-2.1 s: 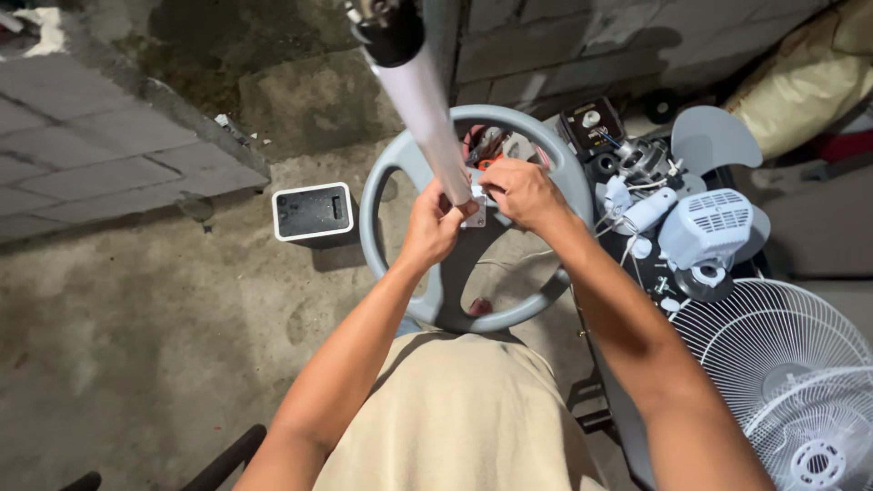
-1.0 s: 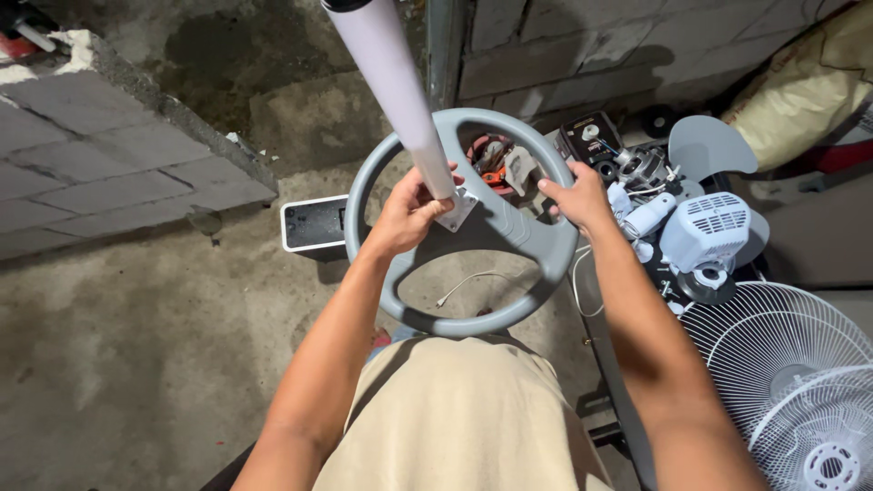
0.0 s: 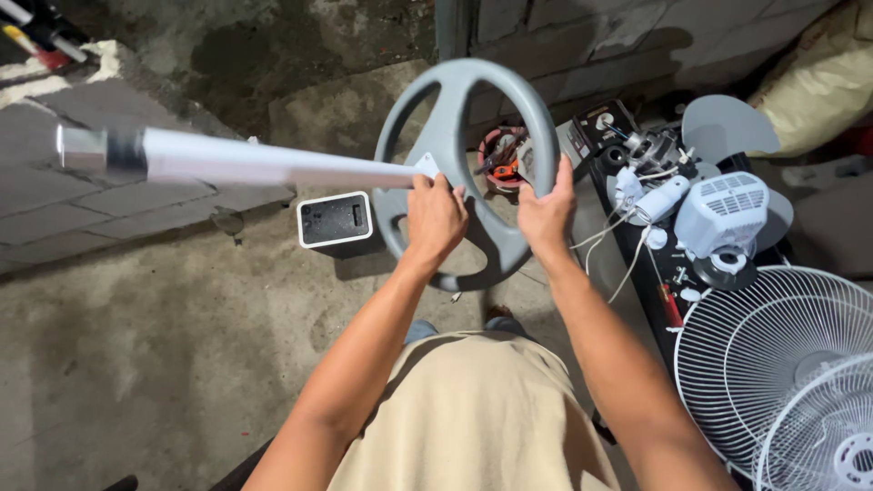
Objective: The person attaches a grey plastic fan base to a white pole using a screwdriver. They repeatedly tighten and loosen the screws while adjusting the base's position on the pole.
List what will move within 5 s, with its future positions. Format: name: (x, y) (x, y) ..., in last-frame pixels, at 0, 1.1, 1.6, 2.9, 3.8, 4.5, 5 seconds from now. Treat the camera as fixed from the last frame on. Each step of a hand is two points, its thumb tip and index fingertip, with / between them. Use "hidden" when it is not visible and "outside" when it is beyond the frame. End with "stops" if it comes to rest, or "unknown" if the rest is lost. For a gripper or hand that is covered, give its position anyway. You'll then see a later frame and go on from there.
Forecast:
grey round plastic fan base: (460, 177) (427, 143) (459, 138) (484, 166) (495, 167) (488, 167) (486, 167)
small metal nut: hidden hidden hidden hidden (532, 183) (479, 199) (477, 197)
left hand: (462, 190)/(445, 184) (420, 167)/(423, 173) (448, 166)/(451, 169) (468, 195)/(468, 196) (478, 197)/(481, 196) (475, 203)/(478, 200) (473, 203)/(476, 198)
right hand: (526, 184)/(561, 148) (412, 258)/(415, 227) (623, 167)/(627, 164) (681, 279)/(679, 275) (535, 187)/(536, 185) (482, 198)/(483, 199) (479, 198)/(478, 190)

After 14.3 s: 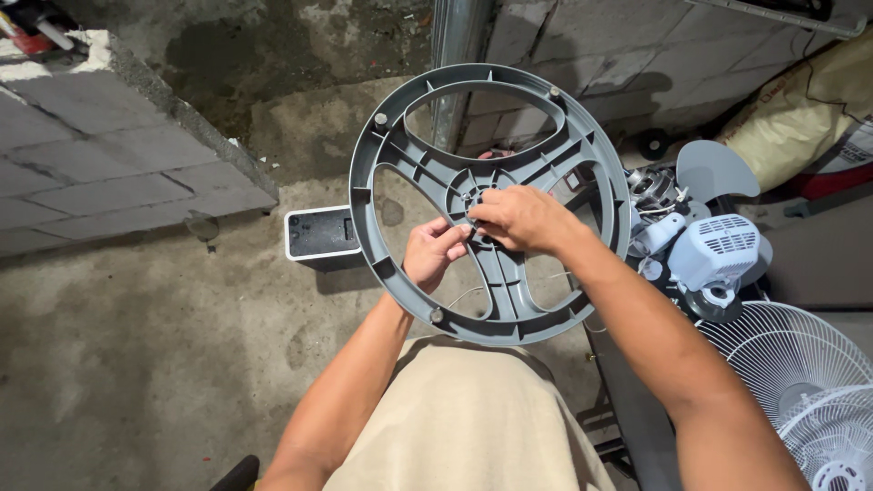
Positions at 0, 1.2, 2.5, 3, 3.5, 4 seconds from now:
grey round plastic fan base: (488, 202) (487, 214) (453, 199) (450, 215) (507, 239) (521, 245)
white fan pole: hidden (405, 211) (325, 62) (435, 66) (546, 123) (551, 140)
left hand: (464, 227)/(473, 221) (482, 241)/(485, 230) (422, 144)/(395, 133) (463, 175)/(449, 147) (526, 218)/(527, 185) (542, 230)/(537, 202)
right hand: (482, 232)/(481, 221) (535, 108)/(504, 131) (550, 216)/(538, 181) (537, 223)/(565, 205) (656, 284)/(658, 282) (682, 317)/(689, 315)

